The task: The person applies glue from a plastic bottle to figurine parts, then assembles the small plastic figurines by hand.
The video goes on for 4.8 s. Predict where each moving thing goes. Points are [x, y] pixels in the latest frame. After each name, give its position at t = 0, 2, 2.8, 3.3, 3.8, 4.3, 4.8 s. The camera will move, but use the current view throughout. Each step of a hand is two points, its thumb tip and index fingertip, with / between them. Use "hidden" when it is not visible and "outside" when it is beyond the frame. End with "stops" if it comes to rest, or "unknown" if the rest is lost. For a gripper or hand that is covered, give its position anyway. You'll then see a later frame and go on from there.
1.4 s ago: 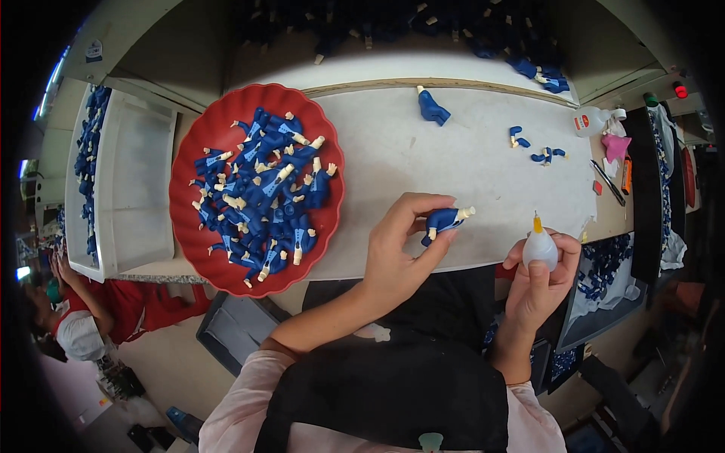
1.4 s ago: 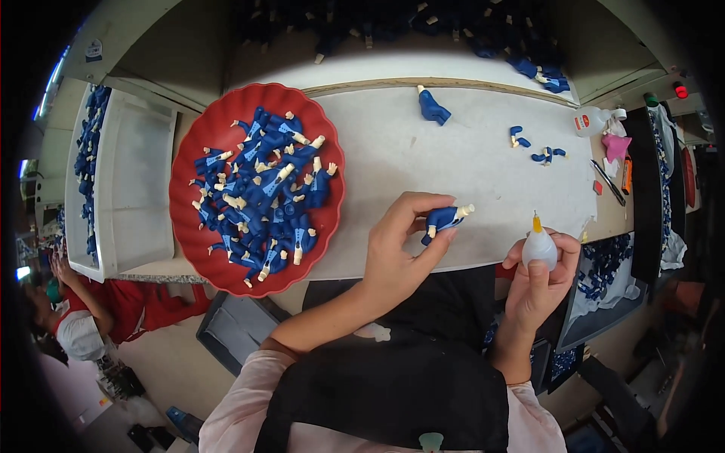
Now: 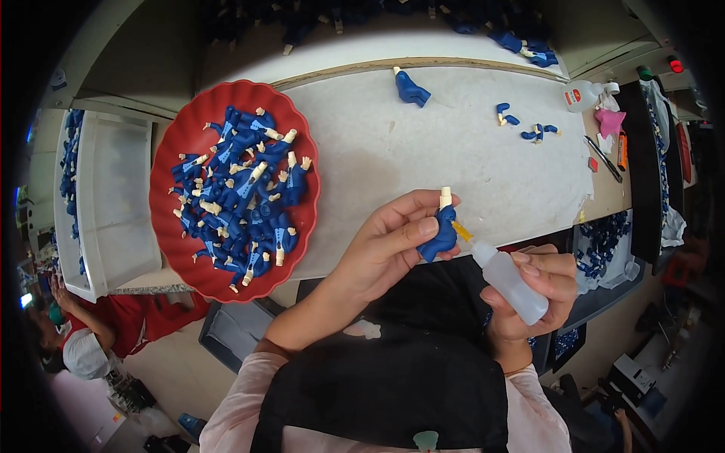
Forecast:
glue bottle with yellow nozzle: [510, 283] [502, 278] [504, 275] [511, 274] [575, 202] [504, 96] [542, 119]
blue figurine body: hidden [442, 227] [442, 220] [441, 226] [426, 219] [402, 209] [428, 203]
small blue figurine arm: [506, 118] [506, 118] [506, 118] [506, 118] [506, 118] [497, 131] [487, 143]
right hand: [468, 295]/[525, 272] [465, 289]/[515, 267] [463, 290]/[515, 261] [473, 286]/[524, 260] [552, 204]/[571, 188] [496, 104]/[503, 90] [518, 120]/[517, 103]

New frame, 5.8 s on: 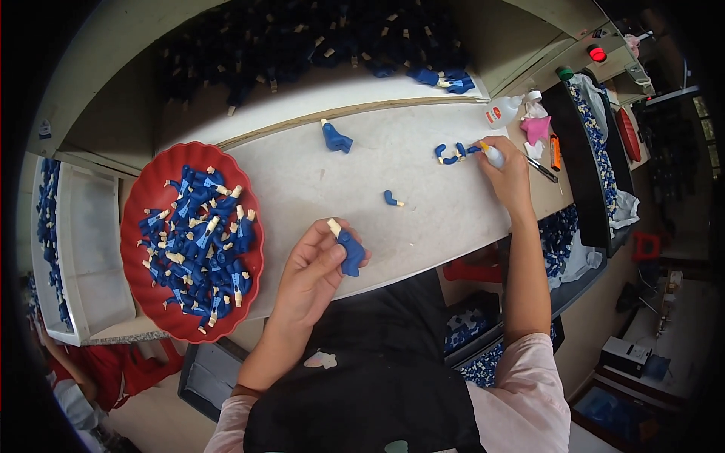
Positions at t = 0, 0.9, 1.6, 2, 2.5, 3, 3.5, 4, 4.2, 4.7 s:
glue bottle with yellow nozzle: [493, 156] [423, 265] [416, 264] [413, 267] [402, 253] [398, 294] [397, 295] [399, 245] [393, 242] [393, 242]
blue figurine body: [350, 249] [365, 256] [360, 251] [358, 252] [354, 246] [358, 259] [362, 262] [356, 246] stops
small blue figurine arm: [472, 149] [370, 253] [366, 250] [362, 254] [354, 246] [346, 263] [349, 251] [351, 241] stops
left hand: [338, 248]/[342, 224] [363, 263]/[357, 236] [366, 262]/[358, 238] [362, 260]/[355, 240] [359, 252]/[352, 233] [355, 264]/[346, 251] [361, 269]/[352, 256] [362, 252]/[354, 237] [358, 247]/[350, 235] [357, 246]/[350, 232]
right hand: [482, 156]/[481, 145] [387, 259]/[388, 246] [383, 262]/[388, 246] [383, 263]/[387, 248] [382, 262]/[380, 241] [373, 268]/[371, 254] [385, 279]/[372, 261] [378, 249]/[378, 237] stops

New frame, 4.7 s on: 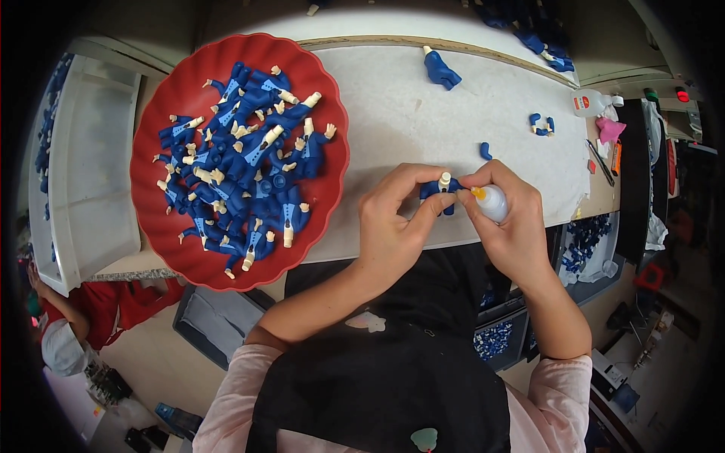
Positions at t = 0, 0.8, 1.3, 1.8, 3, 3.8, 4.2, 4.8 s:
glue bottle with yellow nozzle: [491, 202] [497, 197] [487, 194] [493, 194] [289, 238] [287, 213] [413, 194] [514, 212]
blue figurine body: [443, 191] [442, 187] [435, 183] [435, 178] [170, 205] [192, 153] [274, 165] [443, 187]
small blue figurine arm: [457, 186] [458, 180] [449, 180] [450, 176] hidden hidden hidden [467, 176]
left hand: [444, 195]/[441, 177] [444, 196]/[440, 173] [432, 190]/[435, 163] [431, 188]/[432, 158] [144, 204]/[157, 150] [163, 160]/[177, 142] [239, 159]/[234, 148] [445, 175]/[435, 146]
right hand: [467, 200]/[472, 187] [467, 192]/[472, 183] [455, 187]/[464, 185] [458, 184]/[467, 181] [231, 233]/[205, 214] [239, 207]/[224, 193] [338, 180]/[363, 120] [461, 199]/[476, 166]

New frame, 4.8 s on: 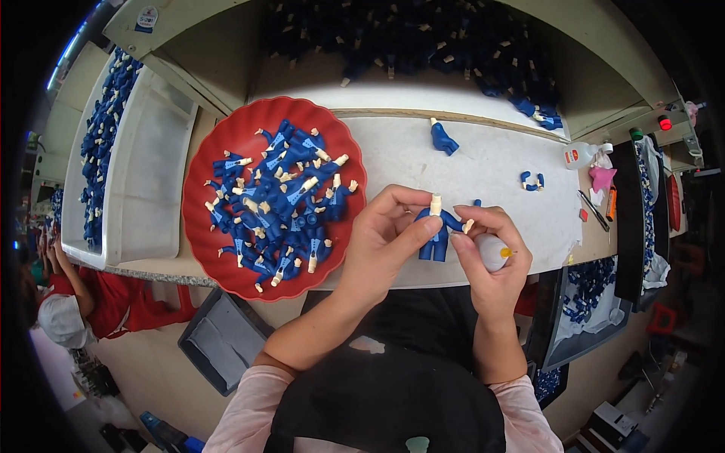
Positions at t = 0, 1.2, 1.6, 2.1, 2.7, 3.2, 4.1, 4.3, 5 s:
glue bottle with yellow nozzle: [492, 251] [477, 203] [173, 145] [235, 147] [459, 209] [478, 249] [473, 263] [473, 260] [464, 249]
blue figurine body: [434, 231] [386, 207] [148, 171] [191, 165] [352, 182] [419, 209] [440, 224] [441, 222] [430, 216]
small blue figurine arm: [454, 223] hidden [134, 175] [174, 163] [352, 165] [441, 215] [451, 224] [453, 222] [436, 227]
left hand: [435, 222]/[430, 200] [390, 220]/[385, 171] [145, 183]/[146, 166] [189, 172]/[186, 157] [338, 181]/[329, 155] [428, 221]/[424, 179] [433, 230]/[436, 209] [436, 227]/[440, 209] [412, 221]/[415, 192]
right hand: [449, 242]/[460, 215] [428, 202]/[429, 169] [153, 174]/[146, 151] [200, 167]/[198, 148] [398, 201]/[405, 169] [441, 232]/[454, 211] [453, 238]/[465, 226] [455, 236]/[466, 227] [423, 239]/[439, 206]

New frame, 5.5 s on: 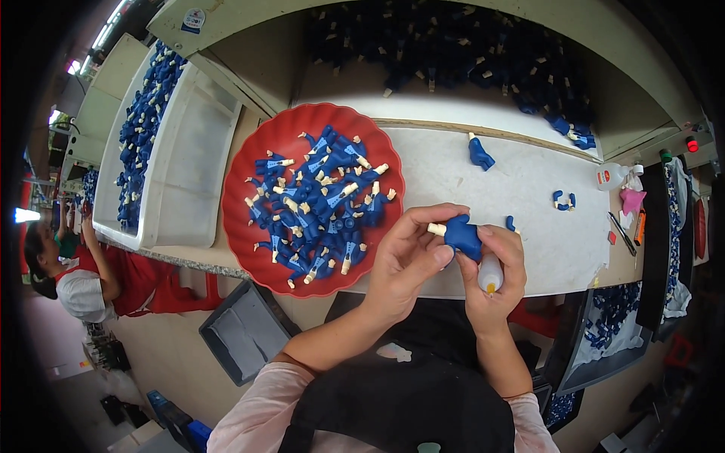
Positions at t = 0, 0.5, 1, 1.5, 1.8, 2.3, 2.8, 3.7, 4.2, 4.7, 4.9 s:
glue bottle with yellow nozzle: [489, 273] [500, 271] [510, 263] [509, 259] [502, 264] [498, 262] [491, 260] [519, 304] [485, 311] [466, 319] [463, 321]
blue figurine body: [460, 236] [464, 244] [467, 245] [464, 240] [459, 238] [456, 235] [451, 232] [467, 291] [465, 266] [449, 268] [445, 269]
small blue figurine arm: [474, 244] [481, 249] [485, 239] [484, 238] [477, 243] [473, 240] [467, 236] [474, 246] [479, 252] [467, 255] [463, 257]
left hand: [446, 252]/[450, 213] [453, 253]/[456, 226] [460, 250]/[461, 225] [467, 260]/[456, 221] [462, 251]/[457, 219] [457, 244]/[457, 214] [456, 243]/[454, 212] [456, 291]/[482, 271] [446, 264]/[463, 232] [430, 257]/[452, 229] [431, 259]/[450, 234]
right hand: [455, 251]/[479, 230] [459, 266]/[467, 232] [483, 249]/[490, 239] [481, 245]/[488, 237] [475, 252]/[482, 242] [472, 249]/[482, 243] [467, 250]/[476, 239] [487, 286]/[494, 276] [461, 286]/[477, 270] [460, 289]/[464, 274] [460, 291]/[461, 276]

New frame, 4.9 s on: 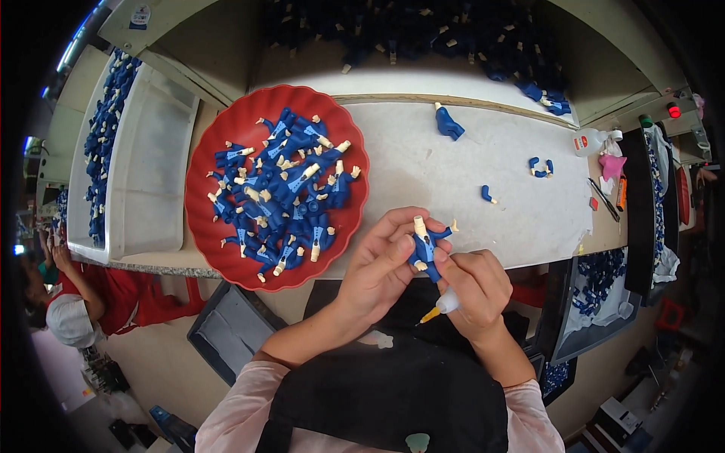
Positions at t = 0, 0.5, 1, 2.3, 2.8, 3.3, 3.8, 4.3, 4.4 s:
glue bottle with yellow nozzle: [449, 301] [495, 290] [529, 278] [542, 262] [521, 239] [548, 248] [533, 296] [520, 296] [520, 296]
blue figurine body: [425, 248] [294, 231] hidden hidden hidden hidden hidden hidden hidden
blue figurine body: [447, 123] [447, 123] [447, 123] [468, 226] [474, 241] [462, 236] [467, 246] stops
left hand: [408, 238]/[426, 210] [281, 237]/[266, 202] [467, 162]/[460, 126] [467, 226]/[477, 198] [475, 248]/[484, 213] [457, 238]/[468, 204] [458, 246]/[468, 219] stops
right hand: [442, 269]/[442, 254] [457, 271]/[475, 254] [503, 259]/[522, 241] [536, 272]/[550, 241] [525, 249]/[529, 223] [553, 262]/[557, 240] [498, 313]/[554, 286] [477, 313]/[536, 288] [478, 311]/[536, 288]

